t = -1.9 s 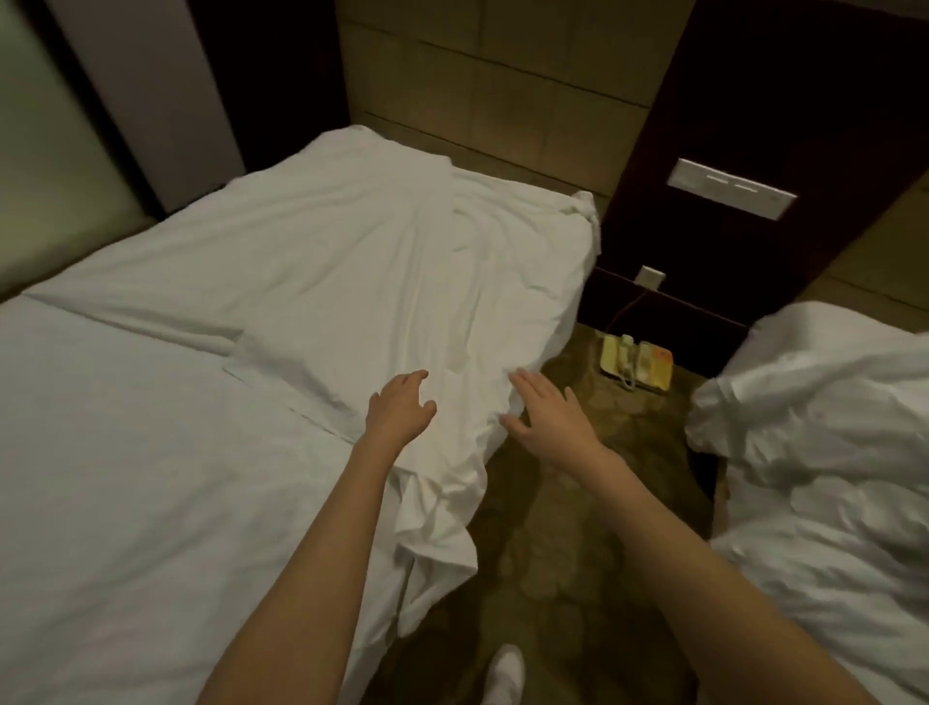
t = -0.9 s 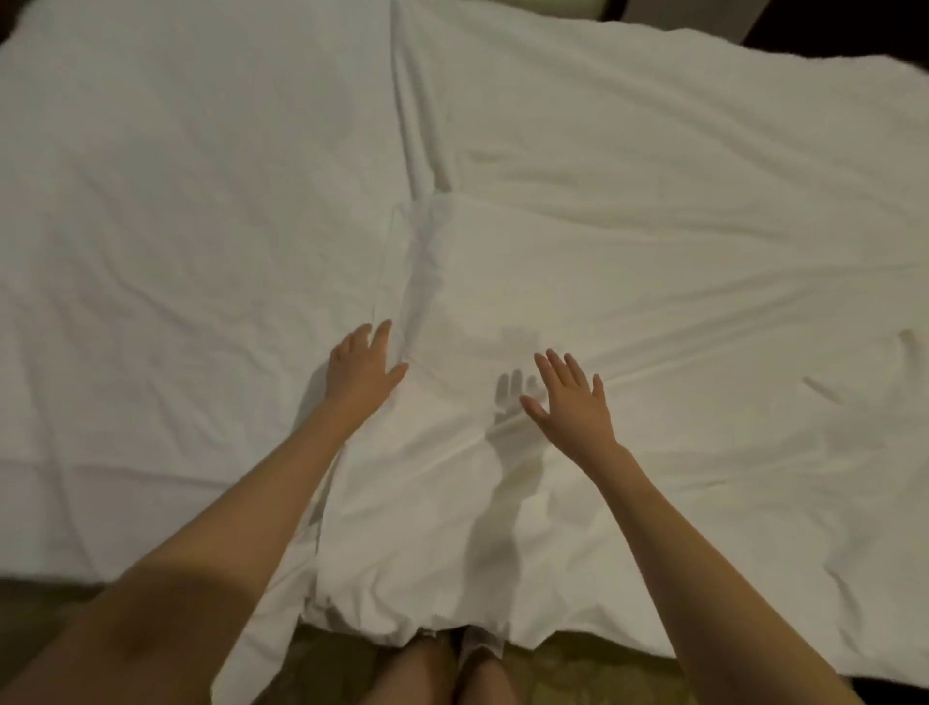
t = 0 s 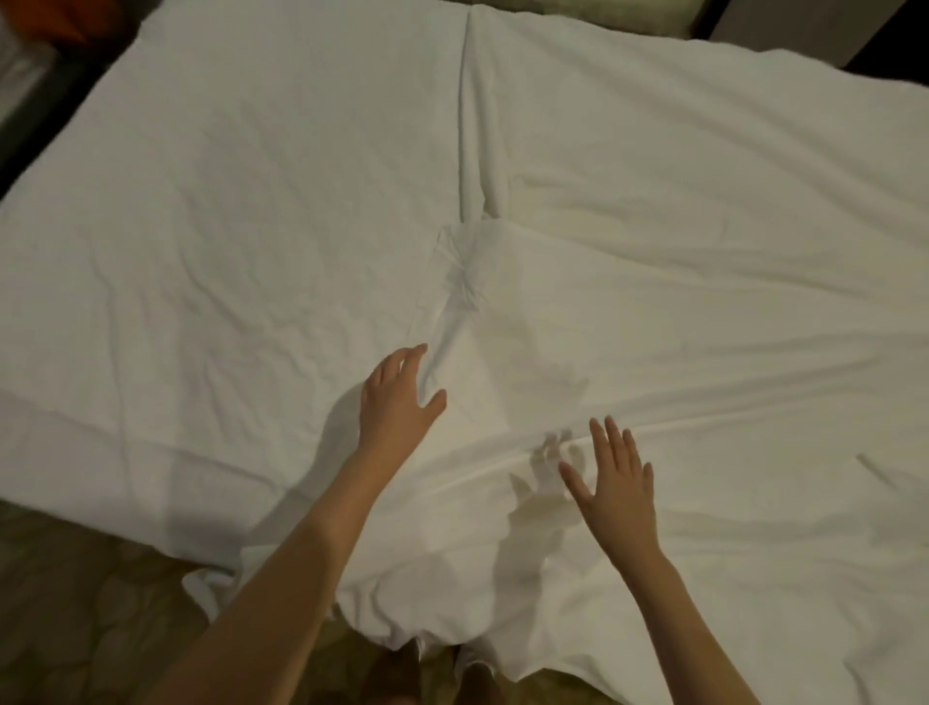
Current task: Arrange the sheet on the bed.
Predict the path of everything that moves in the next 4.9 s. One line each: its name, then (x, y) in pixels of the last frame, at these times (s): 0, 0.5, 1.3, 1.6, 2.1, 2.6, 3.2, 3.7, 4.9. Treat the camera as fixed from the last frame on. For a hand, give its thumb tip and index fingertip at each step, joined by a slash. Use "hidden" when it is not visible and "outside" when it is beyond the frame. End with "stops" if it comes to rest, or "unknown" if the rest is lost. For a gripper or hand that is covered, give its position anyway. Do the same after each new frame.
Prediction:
white flat bed sheet: (668, 363) (662, 372) (719, 394) (727, 393) (757, 400) (790, 374) outside outside outside
left hand: (440, 388)/(418, 342) (430, 385)/(409, 360) (552, 447)/(540, 374) (597, 464)/(609, 419) (667, 461)/(691, 434) outside outside outside outside
right hand: (562, 460)/(594, 417) (546, 448)/(569, 412) (580, 430)/(590, 402) (606, 466)/(606, 441) (741, 574)/(730, 567) outside outside outside outside

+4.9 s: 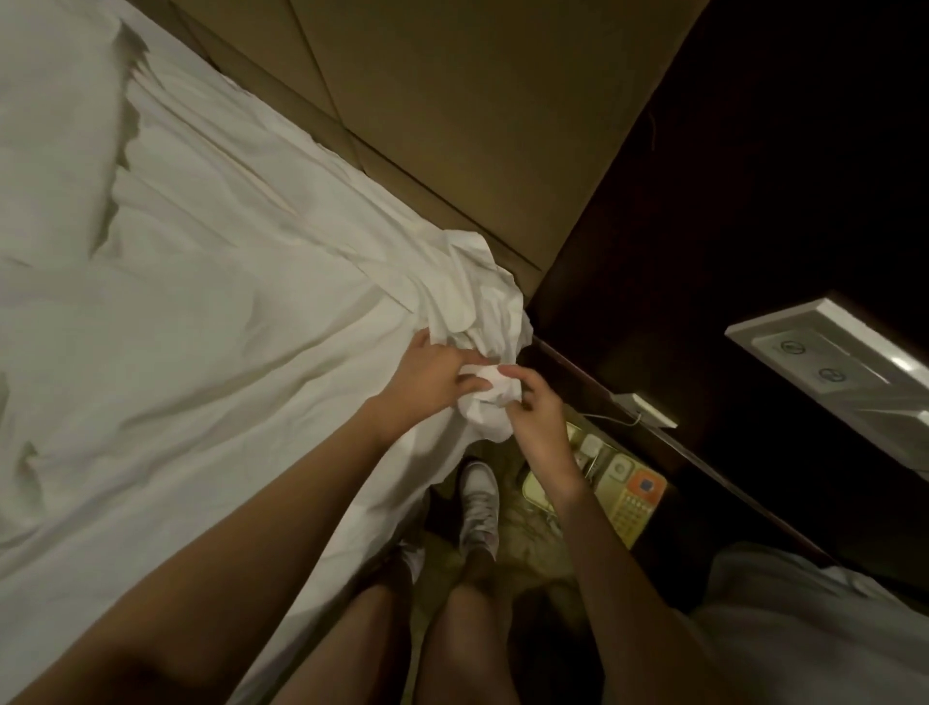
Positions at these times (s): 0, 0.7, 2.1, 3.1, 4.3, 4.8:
white flat bed sheet: (189, 334) (216, 334) outside (97, 270) outside (20, 215)
left hand: (492, 371)/(493, 349) (477, 358)/(477, 353) (862, 220)/(927, 235) (860, 204)/(800, 162) (629, 282)/(587, 264) (546, 251)/(469, 246)
right hand: (509, 403)/(497, 367) (510, 356)/(510, 353) (854, 205)/(814, 203) outside (608, 293)/(619, 301) (753, 343)/(756, 350)

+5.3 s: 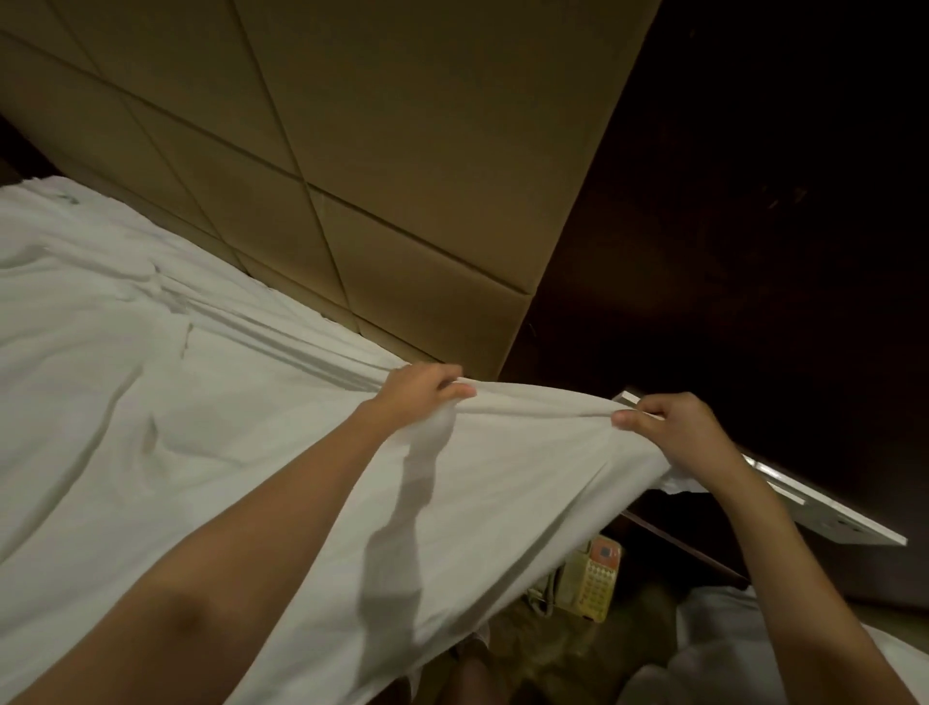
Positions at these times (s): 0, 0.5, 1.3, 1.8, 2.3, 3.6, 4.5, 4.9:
white flat bed sheet: (232, 422) (256, 415) (314, 427) (193, 432) (174, 421) (96, 392) (99, 358) (171, 479)
left hand: (476, 383)/(447, 392) (490, 371)/(469, 369) (511, 400)/(502, 382) (362, 405)/(372, 398) (278, 409)/(281, 379) (172, 306)/(187, 296) (202, 251)/(206, 244) (201, 302)/(192, 289)
right hand: (609, 416)/(627, 435) (622, 418)/(632, 429) (576, 456)/(578, 449) (430, 433)/(440, 411) (342, 392)/(351, 374) (265, 322)/(260, 313) (229, 279)/(222, 250) (231, 321)/(224, 304)

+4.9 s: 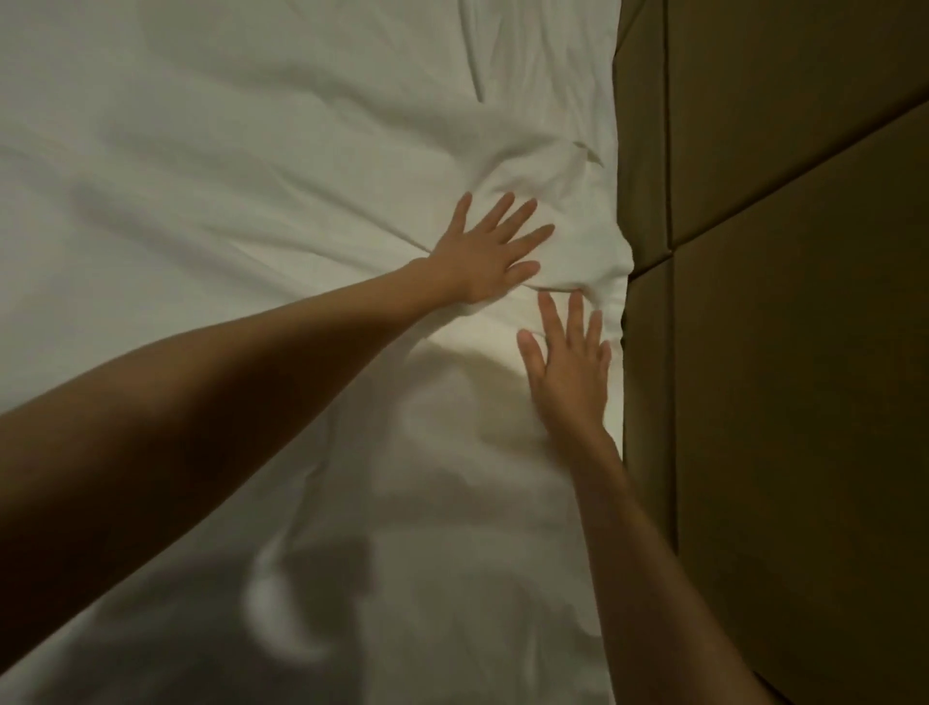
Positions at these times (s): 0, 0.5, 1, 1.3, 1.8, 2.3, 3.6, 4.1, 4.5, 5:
white flat bed sheet: (334, 247) (334, 247) (334, 247) (334, 247) outside outside outside outside outside outside
left hand: (530, 260)/(544, 223) (405, 345)/(432, 293) outside outside outside outside outside outside outside outside
right hand: (527, 331)/(548, 291) (447, 421)/(475, 369) outside/(84, 587) outside outside outside outside outside outside outside

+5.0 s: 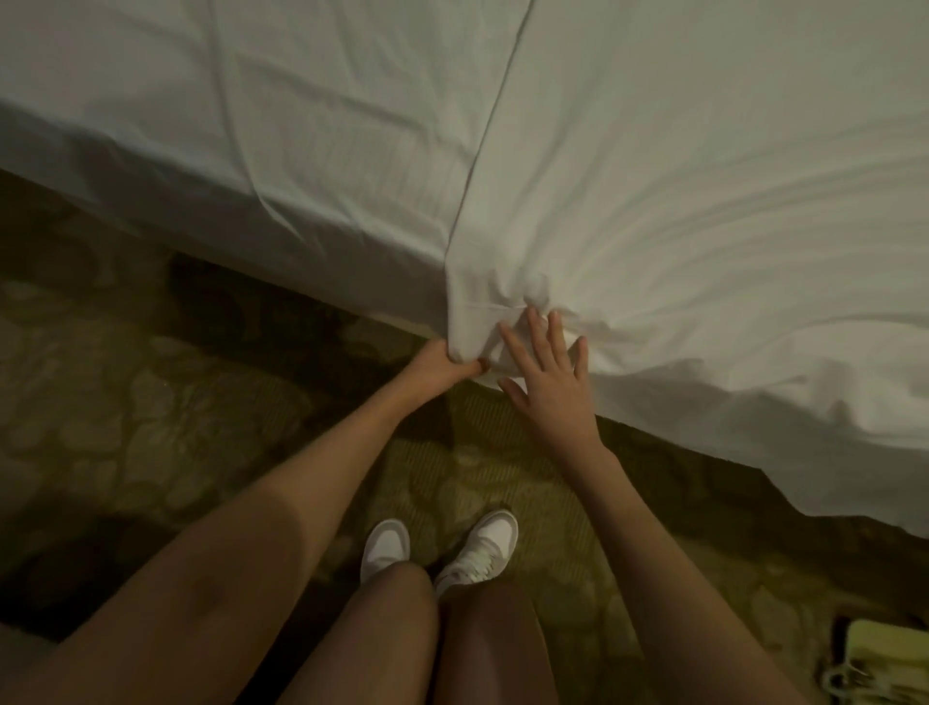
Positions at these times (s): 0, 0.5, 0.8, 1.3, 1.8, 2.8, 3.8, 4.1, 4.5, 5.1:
white flat bed sheet: (697, 218) (805, 179) outside outside outside hidden hidden hidden hidden hidden
left hand: (493, 364)/(487, 342) (456, 390)/(471, 365) (452, 366)/(489, 345) (472, 587)/(455, 433) (401, 664)/(410, 560) outside outside outside outside unknown
right hand: (501, 376)/(506, 321) (452, 405)/(454, 380) (468, 464)/(503, 429) (453, 490)/(451, 485) (405, 702)/(426, 646) outside outside outside outside/(660, 695) outside

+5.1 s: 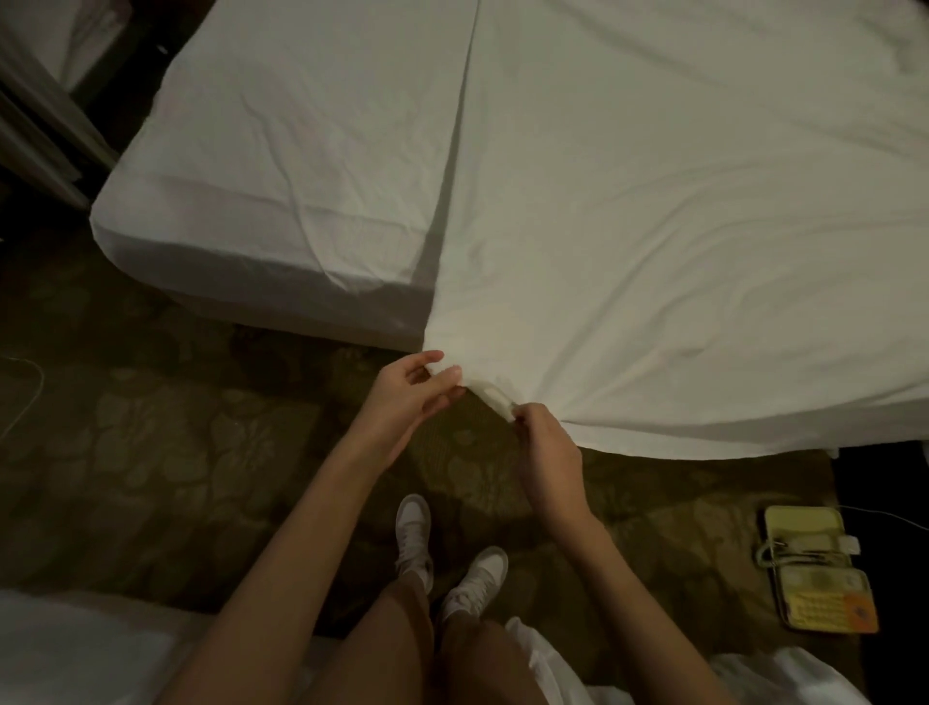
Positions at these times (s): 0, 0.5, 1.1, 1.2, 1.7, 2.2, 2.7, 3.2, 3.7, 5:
white flat bed sheet: (668, 225) (709, 203) (750, 137) (751, 131) (721, 32) outside outside outside outside outside
left hand: (457, 375)/(446, 353) (448, 314)/(450, 320) (472, 169)/(471, 197) (486, 137)/(483, 170) outside outside outside outside outside outside
right hand: (517, 425)/(511, 418) (532, 383)/(528, 375) (550, 281)/(557, 278) (560, 257)/(567, 265) (574, 155)/(581, 156) outside (708, 21)/(742, 32) (732, 33)/(722, 15) (666, 73)/(656, 78) (665, 112)/(684, 119)

